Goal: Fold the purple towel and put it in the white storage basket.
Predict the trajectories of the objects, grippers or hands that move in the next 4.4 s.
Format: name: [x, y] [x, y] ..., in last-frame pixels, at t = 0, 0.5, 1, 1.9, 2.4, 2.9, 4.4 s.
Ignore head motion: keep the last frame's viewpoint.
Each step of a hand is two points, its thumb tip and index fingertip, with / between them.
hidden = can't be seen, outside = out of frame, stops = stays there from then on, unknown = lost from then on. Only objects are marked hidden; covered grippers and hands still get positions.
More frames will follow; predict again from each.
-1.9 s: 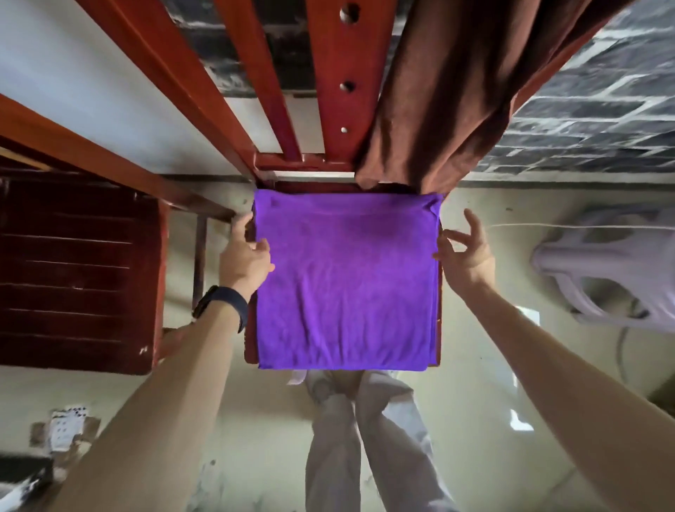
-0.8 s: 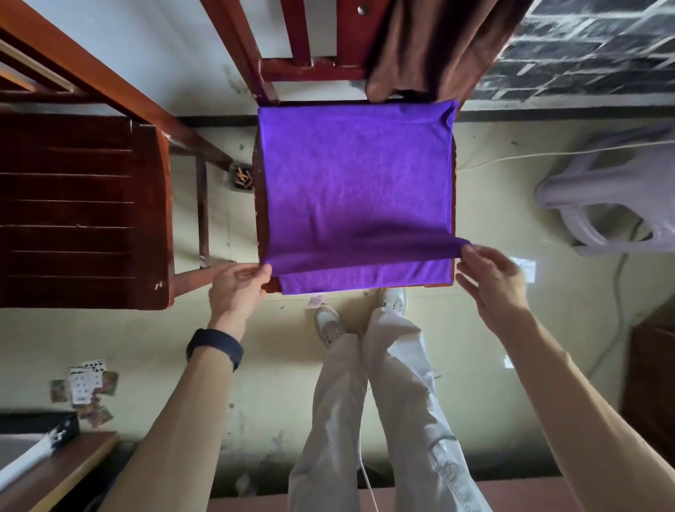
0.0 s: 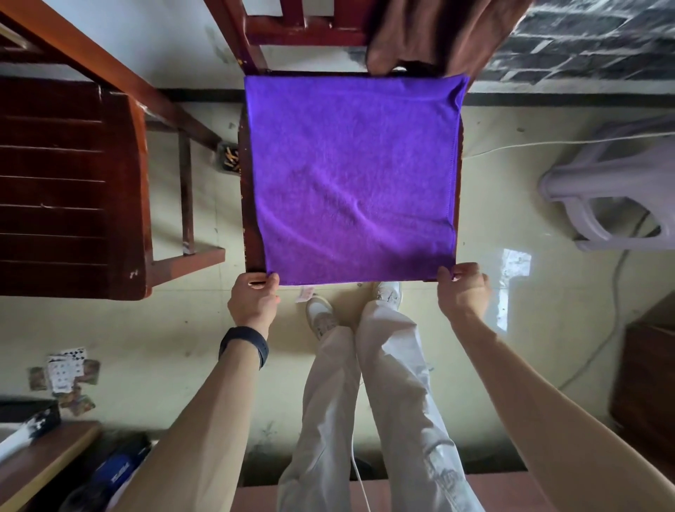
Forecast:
purple towel: [356, 179] [357, 180] [375, 220] hidden [525, 219] outside [359, 219]
left hand: [277, 272]/[271, 280] [273, 272]/[277, 283] [202, 276]/[188, 267] unknown
right hand: [445, 269]/[453, 273] [444, 273]/[449, 281] [562, 272]/[574, 262] unknown

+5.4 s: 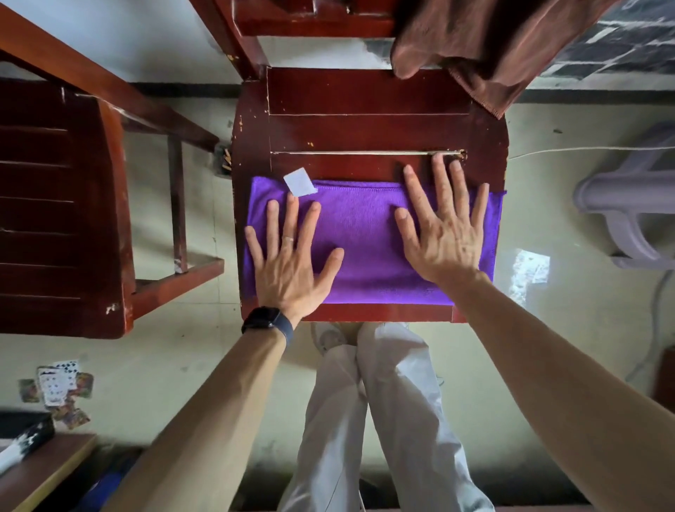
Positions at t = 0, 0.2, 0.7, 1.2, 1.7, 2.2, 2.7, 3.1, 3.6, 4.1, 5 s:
purple towel: [367, 243] [369, 222] [371, 195] [366, 262] [367, 294] [369, 254] [365, 244] [365, 243] [355, 243] [363, 242] hidden
left hand: [335, 251]/[311, 206] [342, 204]/[352, 150] [340, 271]/[312, 273] [327, 356]/[306, 356] [304, 392]/[336, 353] [320, 206]/[320, 223] [308, 195]/[310, 215] [331, 235]/[311, 210] [283, 240]/[257, 213] [321, 230]/[308, 228] unknown
right hand: [403, 210]/[414, 171] [428, 247]/[448, 213] [416, 288]/[423, 289] [415, 365]/[430, 369] [456, 375]/[444, 363] [434, 209]/[433, 222] [427, 192]/[430, 199] [396, 228]/[417, 202] [380, 238]/[399, 196] [397, 233]/[421, 234] unknown

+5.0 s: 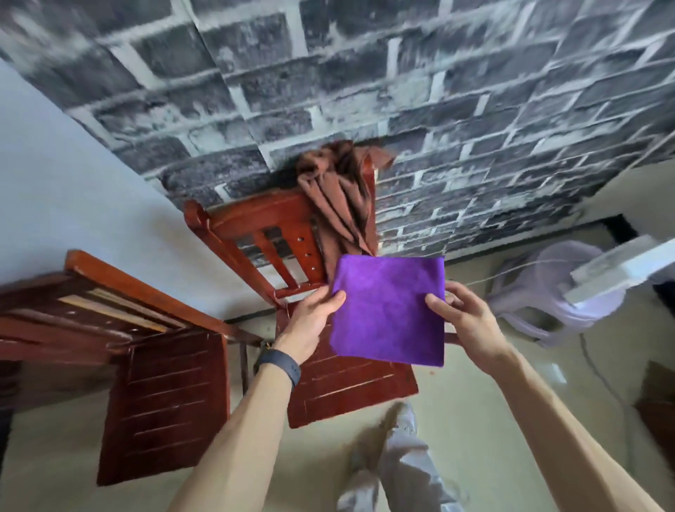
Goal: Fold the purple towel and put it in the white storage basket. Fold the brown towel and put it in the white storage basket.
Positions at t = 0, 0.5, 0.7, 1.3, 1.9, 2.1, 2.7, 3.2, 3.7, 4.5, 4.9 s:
purple towel: [388, 309] outside outside outside outside outside outside outside stops
left hand: [348, 299]/[353, 291] outside outside outside outside outside outside outside outside outside outside
right hand: [429, 297]/[426, 288] outside outside outside outside outside outside outside outside outside outside

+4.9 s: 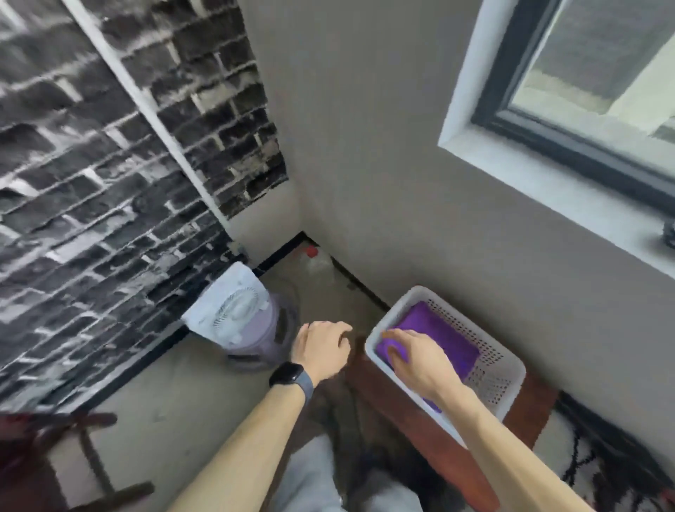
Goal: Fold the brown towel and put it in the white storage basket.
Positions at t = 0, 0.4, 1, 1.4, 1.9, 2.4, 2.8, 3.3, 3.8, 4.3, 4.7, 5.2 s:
left hand: [344, 337]/[349, 326] outside outside outside outside outside outside outside outside outside outside outside
right hand: [390, 347]/[381, 333] [14, 458]/[42, 442] outside outside outside outside outside outside outside outside outside outside

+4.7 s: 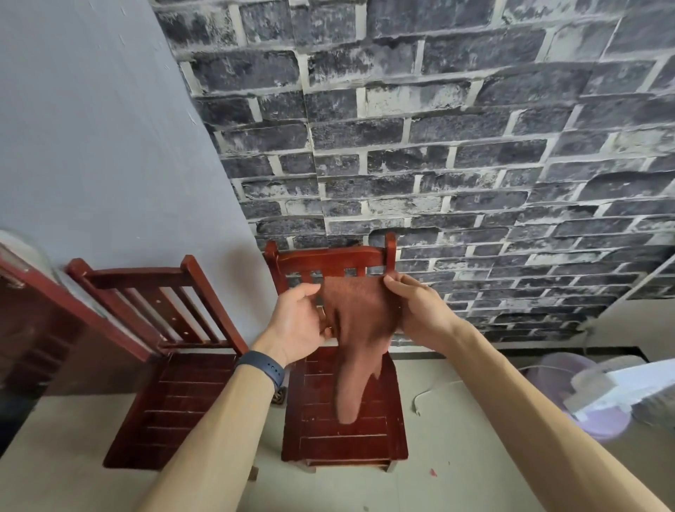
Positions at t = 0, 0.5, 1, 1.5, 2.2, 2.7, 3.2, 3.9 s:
brown towel: [360, 329] [364, 319] [345, 327] [346, 309] [316, 386] [330, 407] [329, 432] [345, 377]
left hand: [324, 286]/[332, 295] [324, 285]/[308, 280] [306, 275]/[298, 274] [270, 290]/[276, 280] [256, 343]/[263, 340] [264, 402]/[264, 399] [265, 387]/[261, 394] [309, 388]/[294, 381]
right hand: [382, 280]/[381, 285] [384, 268]/[362, 284] [393, 284]/[398, 277] [415, 280]/[424, 268] [403, 373]/[394, 362] [414, 396]/[409, 391] [398, 395]/[400, 398] [389, 390]/[405, 385]

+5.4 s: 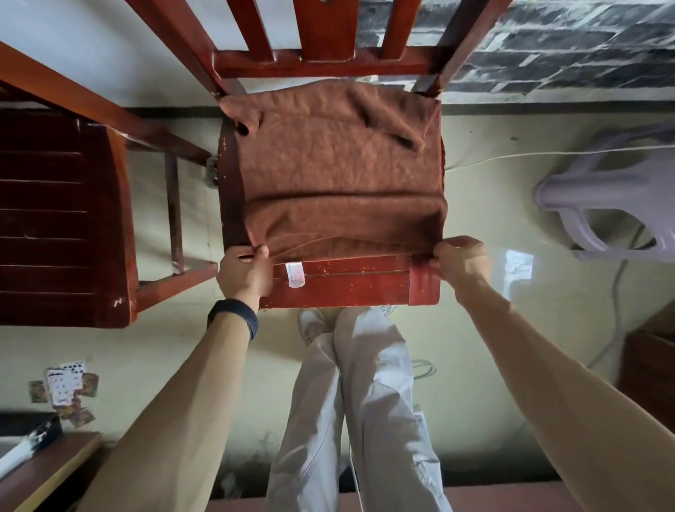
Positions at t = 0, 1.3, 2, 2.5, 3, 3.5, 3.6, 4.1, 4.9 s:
brown towel: [340, 172] [336, 171] [345, 422] [297, 478] [321, 91] [320, 175] [324, 207] [334, 240] [339, 208]
left hand: [259, 246]/[256, 258] [248, 256]/[249, 264] outside unknown
right hand: [442, 256]/[435, 248] [439, 241]/[450, 245] outside outside outside [530, 275]/[527, 254] [491, 319]/[487, 300] [455, 323]/[451, 321] [440, 157]/[441, 160]

